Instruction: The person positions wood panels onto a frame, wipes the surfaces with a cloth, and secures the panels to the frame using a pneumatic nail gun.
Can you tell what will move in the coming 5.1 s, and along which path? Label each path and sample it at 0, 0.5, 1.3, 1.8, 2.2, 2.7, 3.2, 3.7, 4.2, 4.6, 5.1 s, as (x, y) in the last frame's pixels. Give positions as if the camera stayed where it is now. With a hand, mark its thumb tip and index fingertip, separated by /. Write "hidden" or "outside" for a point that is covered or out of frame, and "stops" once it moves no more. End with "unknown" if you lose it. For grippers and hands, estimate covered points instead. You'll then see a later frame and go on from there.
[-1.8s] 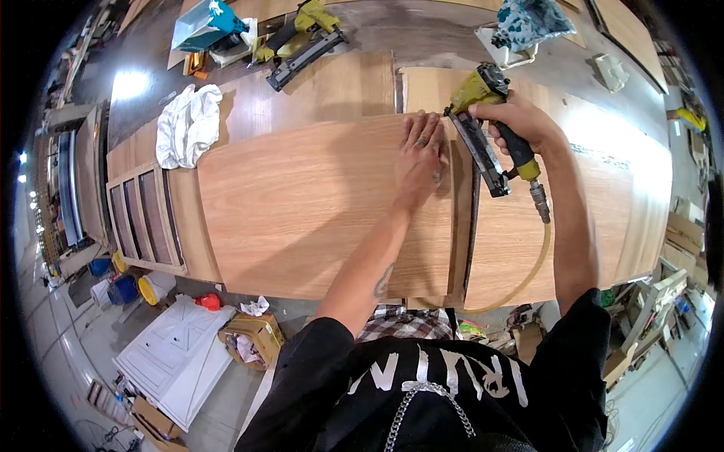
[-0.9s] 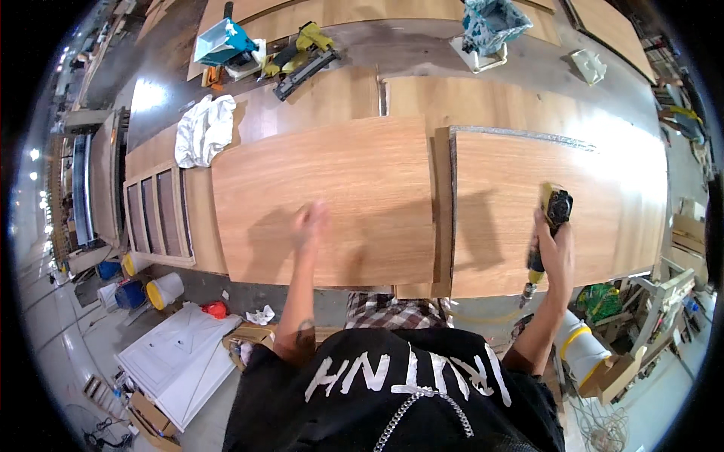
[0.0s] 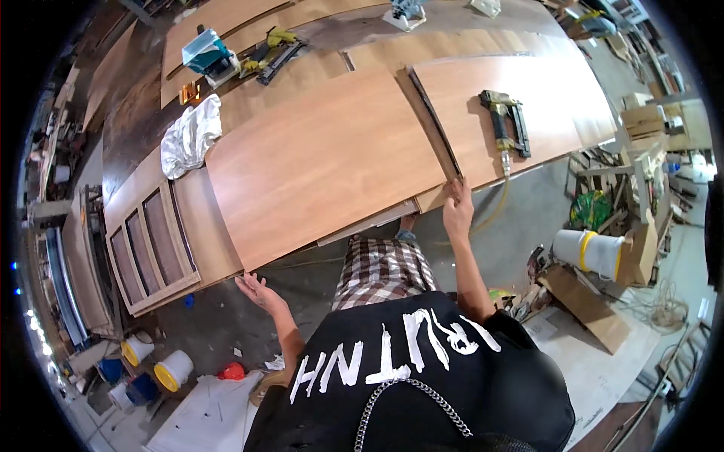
yellow pneumatic nail gun with hose: (505, 122) (505, 122) (505, 122) (505, 122) (505, 122) (505, 122) (511, 122) (578, 158) (608, 119) (586, 113) (586, 113)
wood panel with ribbed frame backing: (322, 165) (324, 174) (313, 206) (318, 188) (305, 110) (322, 202) (315, 182) (348, 177) stops
left hand: (246, 278)/(238, 277) (247, 289)/(243, 286) (194, 276)/(190, 254) (169, 260)/(166, 231) (118, 197)/(130, 176) (186, 205)/(196, 206) (206, 261)/(206, 259) (312, 221)/(295, 217) (438, 205)/(427, 202) (445, 201)/(430, 197) (437, 198)/(425, 195)
right hand: (453, 199)/(465, 178) (444, 210)/(462, 195) (493, 205)/(501, 190) (464, 190)/(473, 163) (477, 97)/(472, 82) (409, 132)/(423, 146) (489, 134)/(505, 129) (558, 162)/(551, 163) (598, 130)/(602, 126) (570, 149)/(567, 142) (569, 149)/(564, 141)

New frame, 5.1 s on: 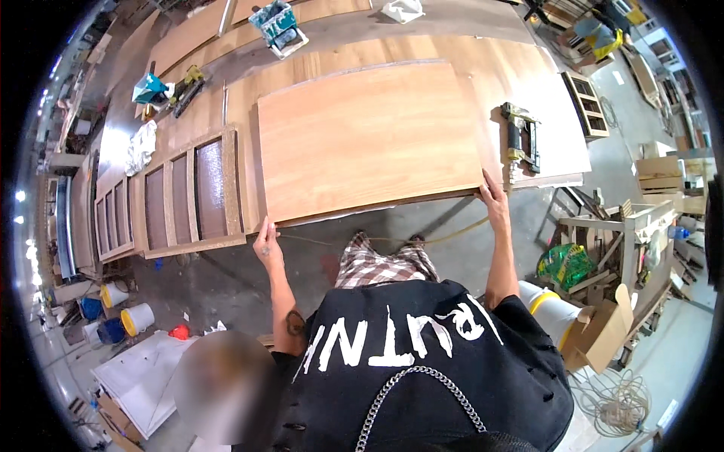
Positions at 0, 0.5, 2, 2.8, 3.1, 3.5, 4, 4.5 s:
right hand: (484, 184)/(484, 172) (477, 177)/(478, 169) stops

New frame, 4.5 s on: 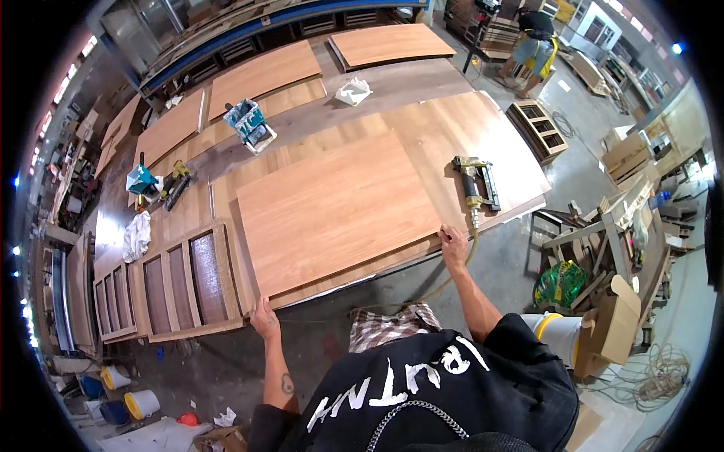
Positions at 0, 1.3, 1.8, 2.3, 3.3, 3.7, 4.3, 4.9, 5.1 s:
yellow pneumatic nail gun with hose: (475, 181) (478, 178) (499, 220) (467, 243) (468, 244) (482, 233) (510, 155) (459, 139) (452, 136)
left hand: (265, 299)/(263, 298) (414, 210)/(402, 197) (415, 212)/(405, 199) (420, 211)/(409, 197) unknown
right hand: (441, 233)/(444, 227) (464, 203)/(476, 186) (495, 223)/(492, 221) (460, 244)/(462, 250) (460, 243)/(462, 251) (478, 231)/(483, 236) (510, 162)/(510, 148) (459, 147)/(459, 132) (428, 153)/(426, 136)

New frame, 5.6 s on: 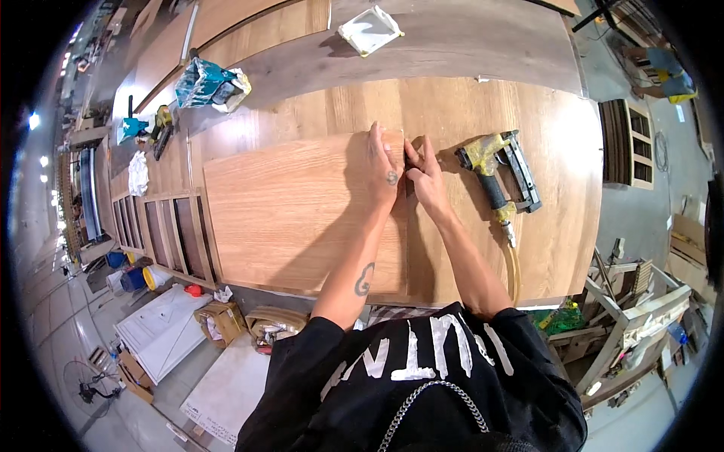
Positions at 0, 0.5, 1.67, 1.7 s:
plain wood veneer panel: (303, 212) (315, 218) (315, 215) (322, 208)
left hand: (387, 144)/(377, 123) (356, 149)/(337, 130) (219, 165)/(214, 170) (227, 162)/(223, 167)
right hand: (412, 173)/(427, 139) (411, 174)/(427, 142) (400, 168)/(410, 135) (406, 167)/(416, 134)

